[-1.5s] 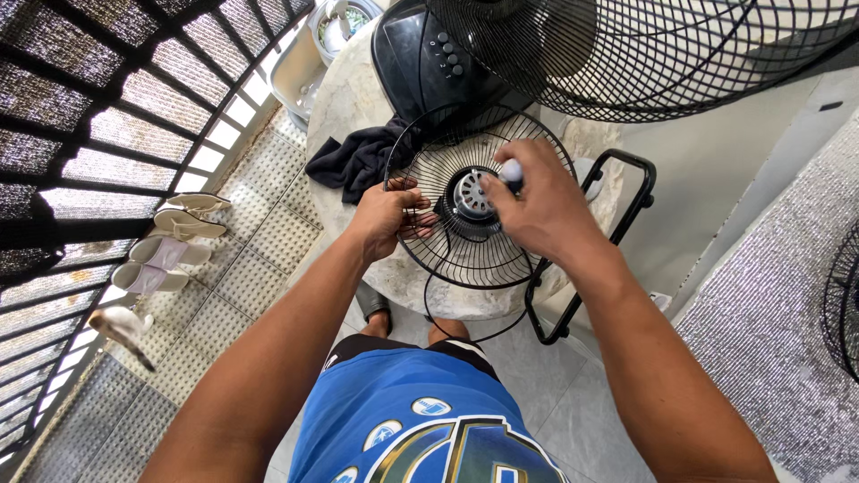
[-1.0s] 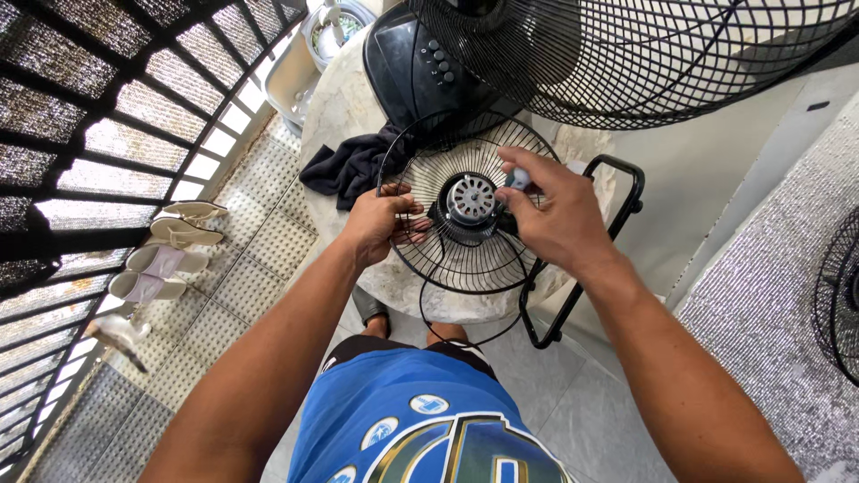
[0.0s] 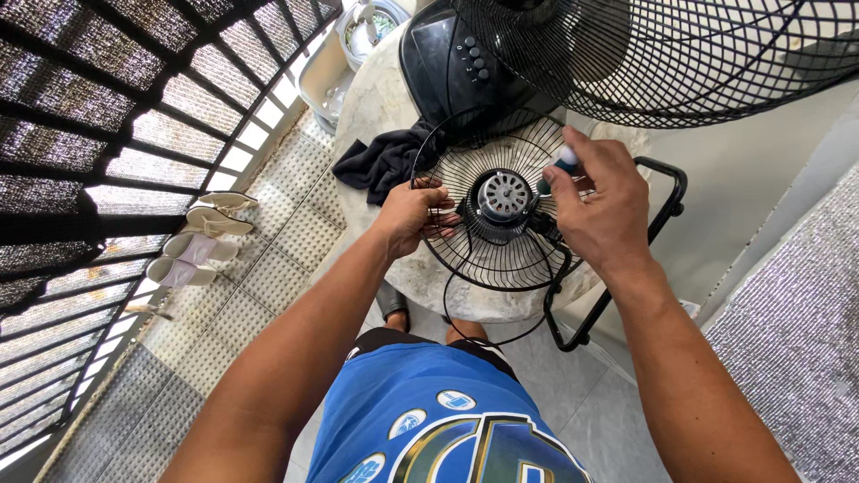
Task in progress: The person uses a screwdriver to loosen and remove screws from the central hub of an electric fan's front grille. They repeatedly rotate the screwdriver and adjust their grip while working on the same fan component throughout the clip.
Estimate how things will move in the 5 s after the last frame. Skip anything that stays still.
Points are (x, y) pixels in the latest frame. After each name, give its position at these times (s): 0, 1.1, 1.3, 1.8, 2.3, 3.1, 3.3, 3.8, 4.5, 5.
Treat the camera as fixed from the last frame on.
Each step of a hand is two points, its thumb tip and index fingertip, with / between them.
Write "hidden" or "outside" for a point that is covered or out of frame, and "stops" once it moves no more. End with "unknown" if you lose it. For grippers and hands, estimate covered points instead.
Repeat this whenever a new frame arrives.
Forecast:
green-handled screwdriver: (553, 176) (561, 186) (556, 187) (552, 196) (542, 212) (539, 209) (541, 210) (543, 214) (540, 205) (544, 206)
small black fan with wire grille, motor and tube stand: (503, 199) (512, 205) (512, 205) (506, 210) (498, 217) stops
left hand: (443, 190)/(443, 190) (449, 181)/(428, 137) (481, 197)/(483, 165) (499, 226)/(520, 200) (481, 238)/(516, 203) (483, 246)/(516, 211) (492, 241)/(514, 218) (493, 236)/(512, 218) (493, 233)/(510, 211) (499, 232)/(507, 214)
right hand: (547, 171)/(562, 130) (568, 181)/(571, 141) (552, 186)/(558, 151) (561, 203)/(558, 165) (546, 214)/(566, 183) (547, 213)/(549, 176) (536, 215)/(545, 184) (545, 218)/(556, 185) (535, 213)/(549, 187) (558, 210)/(558, 173)

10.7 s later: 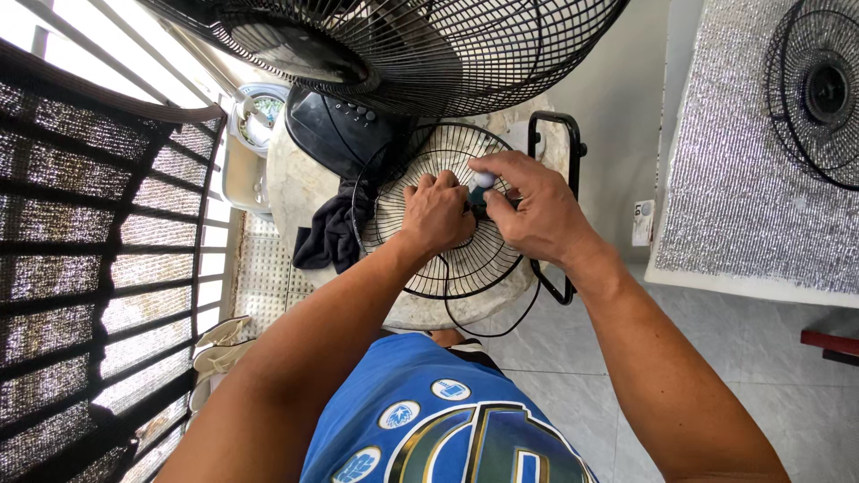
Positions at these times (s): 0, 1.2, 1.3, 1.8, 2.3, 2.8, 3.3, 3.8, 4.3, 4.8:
green-handled screwdriver: (479, 192) (478, 189) (479, 190) (480, 191) (483, 190) (506, 176) (456, 199) (449, 201) (449, 198) (439, 197)
left hand: (466, 217)/(462, 204) (465, 217)/(461, 203) (465, 215)/(461, 205) (461, 224)/(463, 204) (465, 216)/(466, 205) (429, 199)/(426, 192) (428, 224)/(423, 216) (434, 224)/(426, 221) (438, 227)/(427, 232) (437, 225)/(429, 230)
right hand: (487, 196)/(472, 164) (478, 195)/(472, 167) (485, 195)/(473, 164) (487, 196)/(470, 165) (488, 193)/(477, 160) (527, 163)/(537, 131) (449, 197)/(453, 167) (438, 211)/(440, 181) (446, 209)/(443, 173) (431, 206)/(423, 171)

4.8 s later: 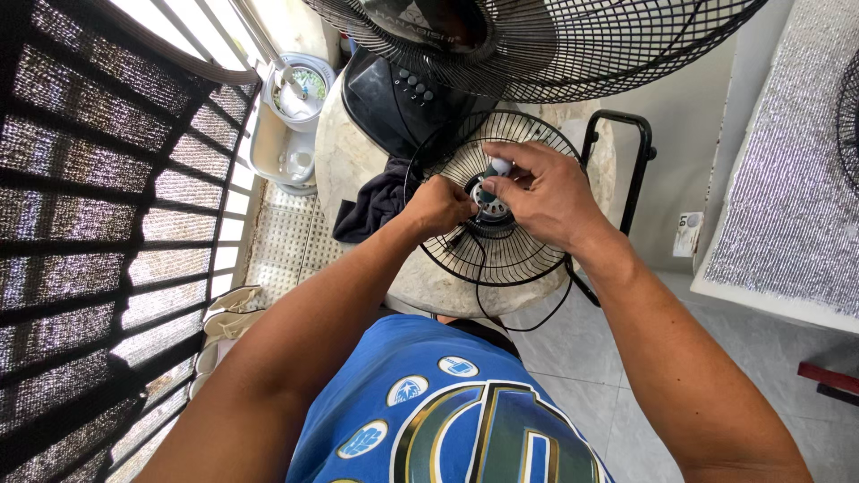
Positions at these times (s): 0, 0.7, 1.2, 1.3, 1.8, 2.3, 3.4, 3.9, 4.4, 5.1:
green-handled screwdriver: (493, 176) (491, 190) (510, 198) (514, 198) (528, 199) (531, 191) (535, 210) (548, 228) stops
small black fan with wire grille, motor and tube stand: (491, 200) (494, 200) (499, 200) (500, 199) (501, 188) (503, 178) (505, 169) (504, 198) (514, 203) (521, 200)
left hand: (475, 209)/(465, 213) (475, 213)/(466, 214) (436, 165)/(430, 184) (445, 179)/(438, 197) (415, 144)/(428, 178) (432, 202)/(435, 206) (447, 166)/(464, 161) (440, 217)/(445, 183) (447, 220)/(456, 179) (452, 214)/(461, 166)
right hand: (484, 184)/(480, 148) (485, 202)/(477, 175) (507, 204)/(505, 181) (510, 208)/(510, 190) (528, 207)/(533, 194) (531, 201)/(536, 182) (536, 225)/(539, 207) (551, 243)/(552, 222) (545, 240)/(543, 221) (560, 244)/(547, 226)

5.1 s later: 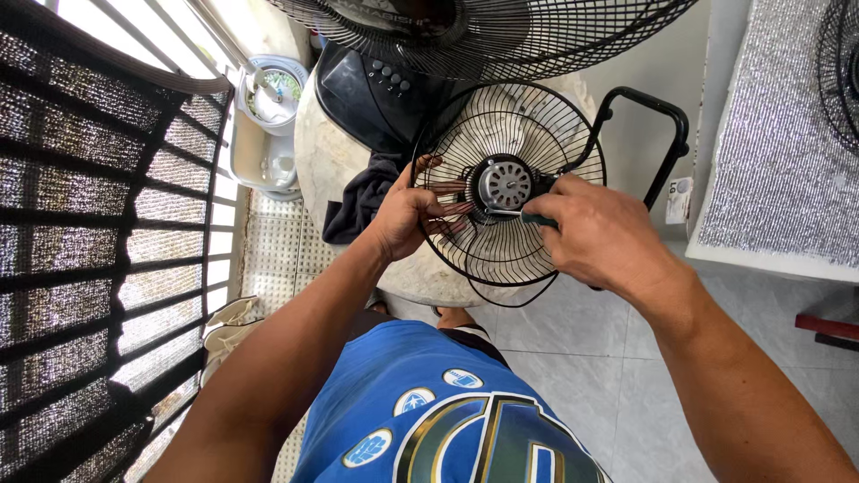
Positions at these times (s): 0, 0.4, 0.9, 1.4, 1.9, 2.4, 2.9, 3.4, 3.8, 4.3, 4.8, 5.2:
green-handled screwdriver: (533, 217) (522, 208) (519, 205) (520, 205) (517, 203) (519, 204) (522, 180) (513, 189) (512, 186) (521, 187) (525, 187) (529, 184)
left hand: (435, 208)/(440, 156) (435, 209)/(436, 156) (434, 207)/(435, 153) (435, 207)/(437, 153) (434, 206)/(438, 155) (436, 205)/(437, 152) (435, 207)/(435, 153) (435, 205)/(437, 154) (435, 206)/(438, 155) (435, 205)/(438, 154) (445, 196)/(442, 154) (452, 195)/(449, 154)
right hand: (548, 230)/(532, 212) (553, 218)/(526, 207) (551, 212)/(524, 204) (557, 208)/(523, 202) (539, 213)/(520, 198) (541, 211)/(518, 199) (513, 194)/(519, 160) (497, 192)/(525, 152) (498, 190)/(516, 151) (507, 190)/(526, 165) (501, 184)/(512, 178) (541, 142)/(525, 161)

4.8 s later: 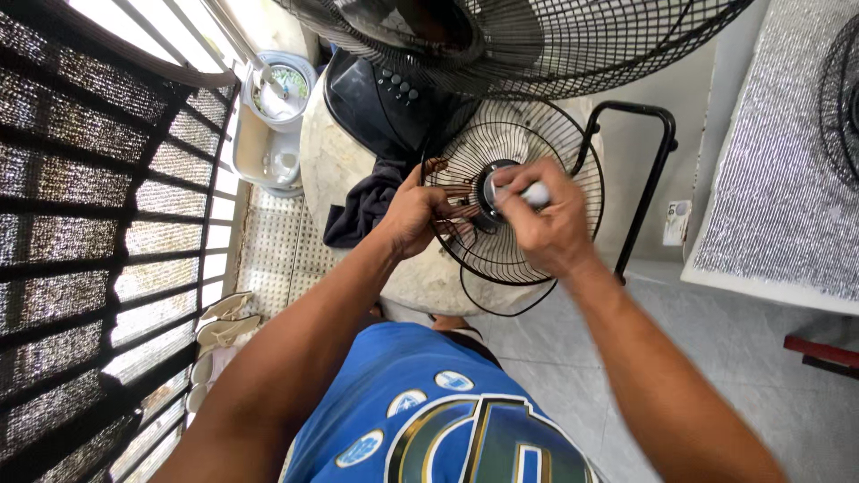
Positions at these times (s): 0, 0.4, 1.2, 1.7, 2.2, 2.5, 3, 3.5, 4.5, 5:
green-handled screwdriver: (525, 197) (529, 195) (553, 199) (546, 197) (551, 193) (558, 187) (564, 169) (555, 175) (516, 175) (505, 180)
small black fan with wire grille, motor and tube stand: (506, 192) (515, 190) (529, 186) (527, 186) (533, 187) (529, 187) (531, 185) (527, 191) (499, 190) (497, 193)
left hand: (445, 202)/(445, 160) (453, 201)/(452, 160) (472, 190)/(463, 151) (468, 192)/(441, 154) (475, 193)/(458, 154) (470, 196)/(466, 157) (470, 193)/(467, 159) (469, 195)/(465, 159) (439, 209)/(444, 167) (438, 206)/(439, 173)
right hand: (501, 193)/(513, 188) (543, 154)/(526, 172) (583, 146)/(574, 191) (574, 163)/(562, 186) (580, 137)/(566, 182) (575, 139)/(559, 165) (542, 166)/(577, 128) (539, 182)/(561, 133) (510, 182)/(513, 150) (520, 177)/(504, 145)

